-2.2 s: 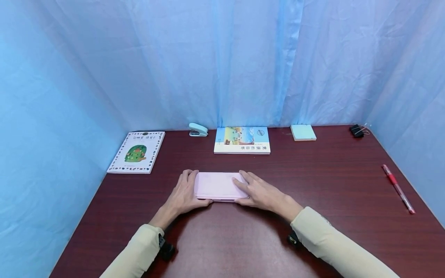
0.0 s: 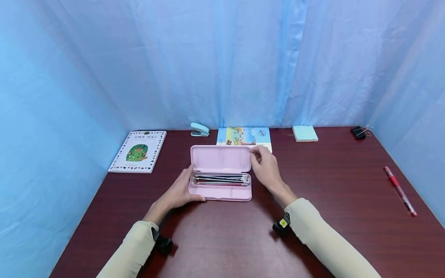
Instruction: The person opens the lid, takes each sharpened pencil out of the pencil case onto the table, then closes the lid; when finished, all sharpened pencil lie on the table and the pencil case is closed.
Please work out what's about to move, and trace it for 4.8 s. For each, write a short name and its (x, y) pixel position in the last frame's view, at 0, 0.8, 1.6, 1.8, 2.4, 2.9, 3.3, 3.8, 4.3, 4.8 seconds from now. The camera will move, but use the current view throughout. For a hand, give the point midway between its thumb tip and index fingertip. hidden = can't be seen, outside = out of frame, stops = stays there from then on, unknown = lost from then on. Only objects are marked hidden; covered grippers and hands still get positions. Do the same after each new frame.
dark blue pencil: hidden (219, 179) (289, 173) (296, 171) stops
black and yellow pencil: hidden hidden hidden hidden hidden hidden hidden (220, 181) (225, 182) (282, 173)
right hand: (252, 154) (237, 179) (308, 173) (315, 172) (313, 170) (264, 166) (237, 181) (236, 184) (245, 180) (300, 176)

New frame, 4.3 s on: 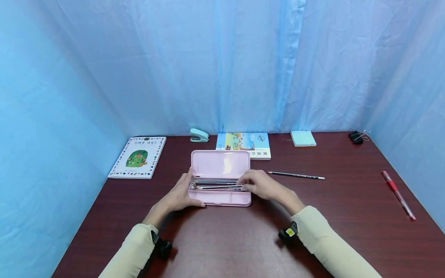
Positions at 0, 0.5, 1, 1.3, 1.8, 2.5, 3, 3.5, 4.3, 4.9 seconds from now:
black and yellow pencil: (225, 187) (281, 177) (300, 183) stops
green pencil: hidden hidden hidden hidden hidden hidden (217, 188) (234, 182) (301, 191) (302, 191)
right hand: (244, 185) (298, 180) (315, 184) (316, 183) (298, 178) (235, 187) (236, 186) (252, 181) (317, 190) (318, 188)

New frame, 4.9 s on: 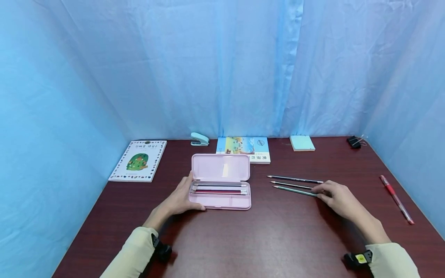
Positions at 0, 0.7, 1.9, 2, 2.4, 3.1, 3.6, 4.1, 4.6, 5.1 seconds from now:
red pencil: hidden hidden (228, 191) (241, 189) (284, 193) (302, 199) stops
right hand: (317, 191) (253, 184) (248, 189) (258, 189) (303, 196) (320, 201) (295, 189) (241, 187) (234, 189) (234, 191)

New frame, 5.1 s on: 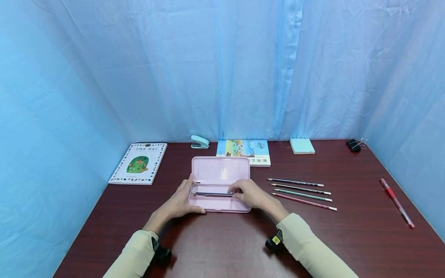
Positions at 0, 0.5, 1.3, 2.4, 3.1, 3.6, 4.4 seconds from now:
dark blue pencil: (220, 194) (240, 190) (300, 206) (305, 209) stops
right hand: (235, 193) (255, 190) (318, 207) (317, 206) (245, 190) (232, 192) (233, 196)

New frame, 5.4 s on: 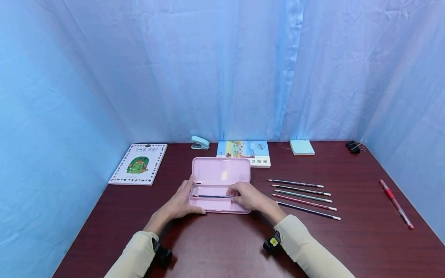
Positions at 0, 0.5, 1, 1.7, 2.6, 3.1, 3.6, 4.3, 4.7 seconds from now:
dark blue pencil: (219, 196) (229, 191) (270, 197) (308, 220) (311, 222) (310, 226) stops
red pencil: (220, 197) (220, 197) (220, 197) (220, 197) (220, 197) (220, 197) (220, 197) (219, 197) (233, 190)
right hand: (234, 197) (239, 190) (279, 196) (319, 221) (319, 219) (276, 197) (235, 194) (234, 196) (249, 191)

